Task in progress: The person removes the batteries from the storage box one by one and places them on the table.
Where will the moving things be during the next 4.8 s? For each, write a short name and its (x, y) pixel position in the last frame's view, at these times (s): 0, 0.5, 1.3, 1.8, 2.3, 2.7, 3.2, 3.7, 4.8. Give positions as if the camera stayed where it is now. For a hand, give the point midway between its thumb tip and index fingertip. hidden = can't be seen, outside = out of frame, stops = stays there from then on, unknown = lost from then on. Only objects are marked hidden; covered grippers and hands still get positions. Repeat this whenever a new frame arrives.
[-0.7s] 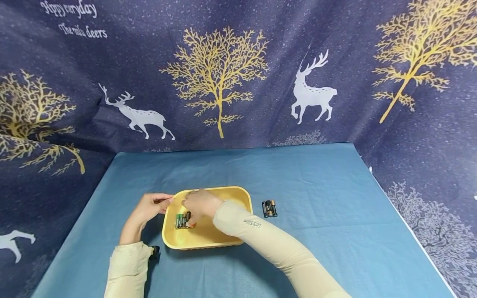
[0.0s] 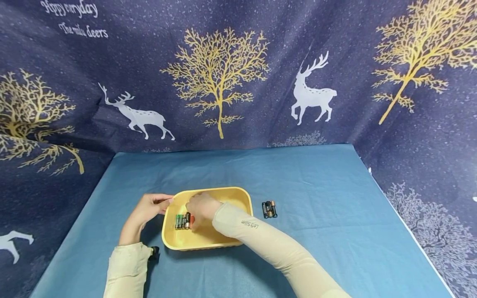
red-orange battery: (192, 220) (192, 220) (197, 218) (203, 216) (215, 212) (226, 207) (240, 199) (252, 195) (277, 202)
right hand: (192, 224) (194, 226) (197, 223) (202, 219) (214, 216) (224, 210) (238, 202) (249, 198) (279, 208)

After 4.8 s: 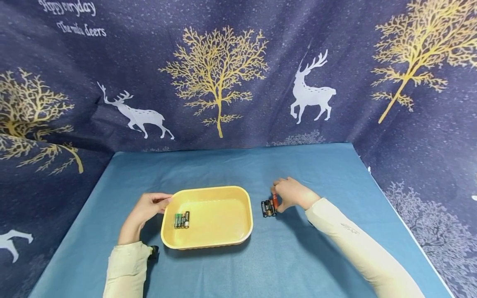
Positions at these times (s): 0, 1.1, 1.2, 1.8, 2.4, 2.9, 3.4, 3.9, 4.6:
right hand: (278, 207) (278, 212) (277, 211) (262, 198) (233, 191) (213, 192) (198, 201) (186, 214) (184, 223)

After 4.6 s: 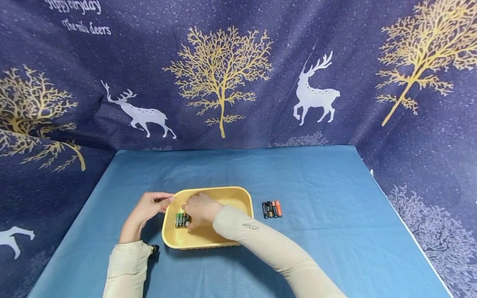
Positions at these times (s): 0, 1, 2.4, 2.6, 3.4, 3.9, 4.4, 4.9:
black battery with silver end: (188, 219) (192, 217) (206, 215) (208, 212) (227, 199) (243, 197) (258, 197) (275, 201)
right hand: (185, 223) (188, 221) (201, 216) (204, 214) (225, 202) (239, 200) (256, 201) (274, 202)

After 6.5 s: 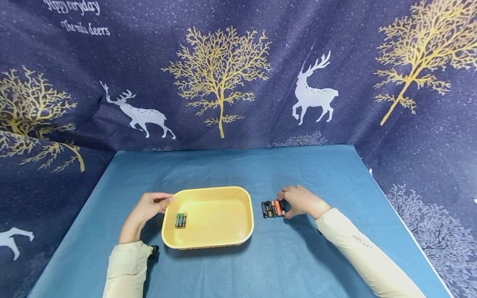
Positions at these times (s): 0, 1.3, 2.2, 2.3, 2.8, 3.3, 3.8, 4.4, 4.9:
right hand: (282, 210) (247, 188) (197, 189) (193, 191) (180, 208) (180, 218) (181, 222) stops

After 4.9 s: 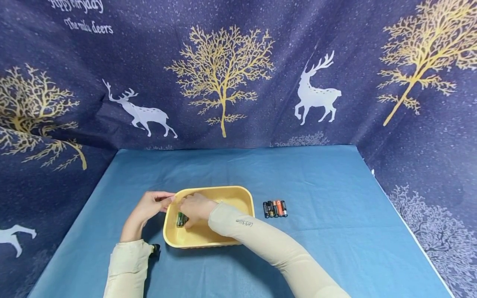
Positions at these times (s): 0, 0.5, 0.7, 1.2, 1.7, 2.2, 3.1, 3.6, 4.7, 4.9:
thin black battery: (186, 219) (190, 218) (192, 217) (195, 217) (199, 212) (205, 209) (221, 195) (230, 191) (249, 191) (253, 190)
right hand: (181, 222) (183, 220) (187, 219) (189, 220) (192, 213) (199, 209) (218, 198) (228, 196) (246, 194) (250, 195)

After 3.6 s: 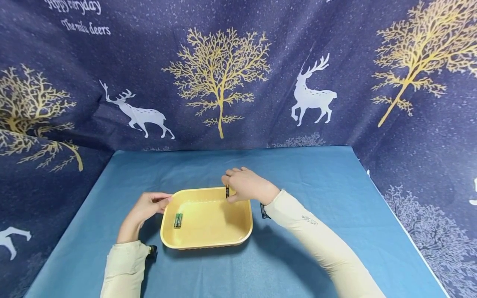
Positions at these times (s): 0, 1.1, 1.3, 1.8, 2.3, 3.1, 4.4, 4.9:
thin black battery: (227, 191) (247, 191) (250, 190) (260, 190) (270, 194) (284, 204) (284, 208) (284, 208)
right hand: (226, 196) (244, 195) (248, 195) (258, 194) (268, 196) (284, 207) (280, 205) (258, 189)

